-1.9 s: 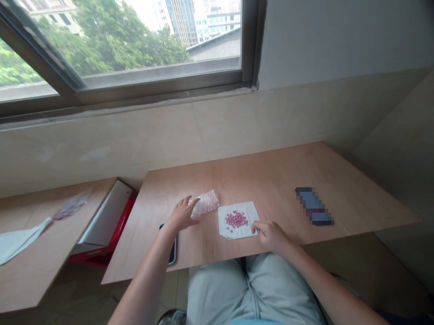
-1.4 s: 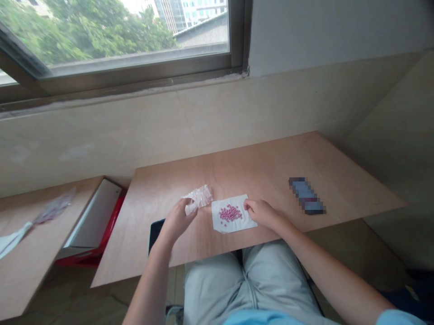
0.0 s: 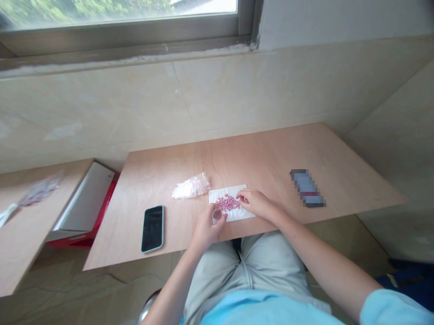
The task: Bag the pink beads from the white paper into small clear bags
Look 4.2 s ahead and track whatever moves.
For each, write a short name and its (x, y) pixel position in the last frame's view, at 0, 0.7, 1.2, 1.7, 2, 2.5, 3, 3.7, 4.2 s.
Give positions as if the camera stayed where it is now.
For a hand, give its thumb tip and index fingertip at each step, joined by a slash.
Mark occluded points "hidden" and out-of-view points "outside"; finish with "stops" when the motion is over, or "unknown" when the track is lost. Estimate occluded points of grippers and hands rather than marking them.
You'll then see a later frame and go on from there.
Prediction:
small clear zip bag: (217, 216) (218, 216) (217, 217) (217, 215) (216, 214) (217, 215) (217, 217) (218, 218) (209, 211)
right hand: (242, 201)/(237, 200) (237, 200)/(237, 200) (236, 197)/(235, 198) (240, 198)/(238, 197) (253, 206)/(250, 205) (249, 252)/(244, 250) (238, 247)/(236, 245) (230, 221)/(227, 220) (245, 205)/(241, 203)

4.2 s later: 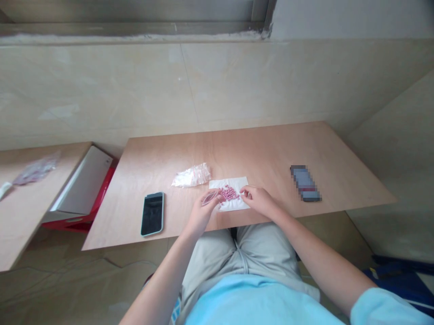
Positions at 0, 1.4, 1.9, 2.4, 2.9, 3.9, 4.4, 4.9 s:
small clear zip bag: (210, 199) (215, 205) (223, 211) (221, 209) (222, 209) stops
left hand: (222, 197)/(223, 194) (222, 196)/(221, 195) (237, 208)/(235, 206) (229, 201)/(229, 200) (232, 203)/(230, 204) (233, 205)/(233, 206) stops
right hand: (244, 196)/(241, 194) (241, 199)/(242, 200) (231, 200)/(227, 199) (242, 200)/(241, 198) (241, 191)/(240, 192) (240, 199)/(240, 197) (241, 188)/(240, 189) (240, 193)/(239, 192)

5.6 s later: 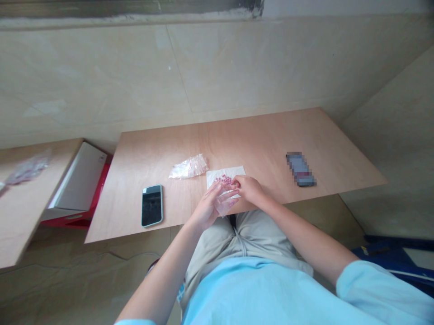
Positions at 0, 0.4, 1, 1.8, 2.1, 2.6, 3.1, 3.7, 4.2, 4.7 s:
left hand: (223, 185)/(228, 185) (226, 188)/(229, 185) (225, 188)/(229, 186) (230, 193)/(231, 192) (235, 198)/(229, 200) (236, 202)/(229, 204) (236, 201)/(228, 204) (235, 199)/(231, 199) (234, 195)/(238, 195) (233, 195)/(234, 190)
right hand: (234, 188)/(233, 186) (235, 188)/(234, 187) (234, 188)/(233, 186) (233, 186)/(234, 186) (235, 185)/(235, 184) (233, 187)/(232, 186) (233, 186)/(234, 188) (228, 190)/(226, 190) (232, 193)/(230, 194) (232, 190)/(231, 192)

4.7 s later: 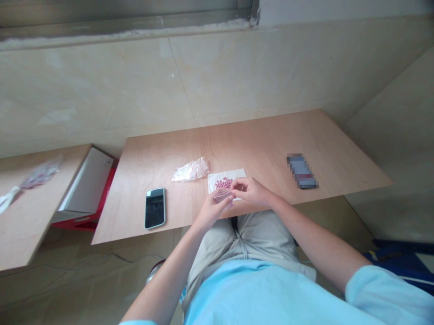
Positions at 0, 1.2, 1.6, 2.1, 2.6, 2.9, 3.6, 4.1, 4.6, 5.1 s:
left hand: (233, 197)/(234, 193) (227, 193)/(228, 191) (226, 191)/(228, 190) (227, 192)/(227, 193) (225, 191)/(226, 191) (224, 191)/(225, 192) (221, 189)/(222, 188) (218, 188)/(219, 188) (222, 190)/(222, 192) (225, 193)/(225, 194)

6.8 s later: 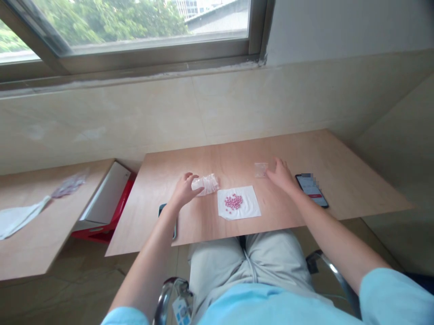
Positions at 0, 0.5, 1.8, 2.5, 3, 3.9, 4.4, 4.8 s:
small clear zip bag: (197, 183) (192, 175) (232, 227) (231, 230) (219, 211) (217, 210) (213, 206) (207, 205)
left hand: (203, 188)/(200, 177) (198, 176)/(197, 172) (236, 235)/(237, 227) (231, 235)/(235, 229) (225, 215)/(224, 213) (224, 211)/(222, 211) (222, 206)/(219, 205) (217, 202)/(218, 200)
right hand: (268, 170)/(273, 159) (256, 188)/(254, 186) (242, 242)/(228, 241) (238, 244)/(228, 240) (240, 212)/(233, 208) (234, 213)/(234, 214) (227, 205)/(225, 203) (229, 209)/(227, 211)

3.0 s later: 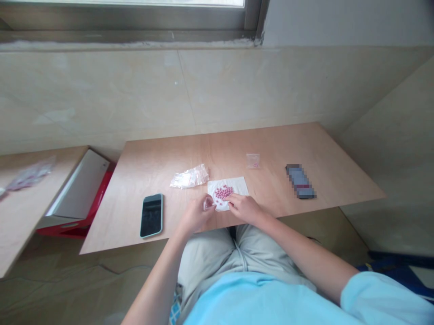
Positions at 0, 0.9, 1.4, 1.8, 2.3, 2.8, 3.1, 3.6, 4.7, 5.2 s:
small clear zip bag: (208, 203) (205, 202) (201, 198) (195, 197) (206, 200) (206, 200) (205, 200) (206, 200) (213, 206) (212, 206)
left hand: (214, 206)/(213, 205) (213, 203)/(211, 202) (211, 198)/(208, 197) (206, 193)/(207, 191) (218, 203)/(218, 194) (217, 201)/(216, 194) (216, 199)/(215, 194) (218, 200)/(218, 195) (223, 202)/(223, 200) (222, 202)/(222, 199)
right hand: (230, 203)/(223, 200) (223, 205)/(224, 205) (217, 196)/(214, 195) (219, 201)/(217, 202) (215, 190)/(211, 189) (235, 192)/(232, 191) (234, 195)/(232, 195) (236, 194)/(236, 193) (237, 194)/(238, 194) (233, 197)/(233, 197)

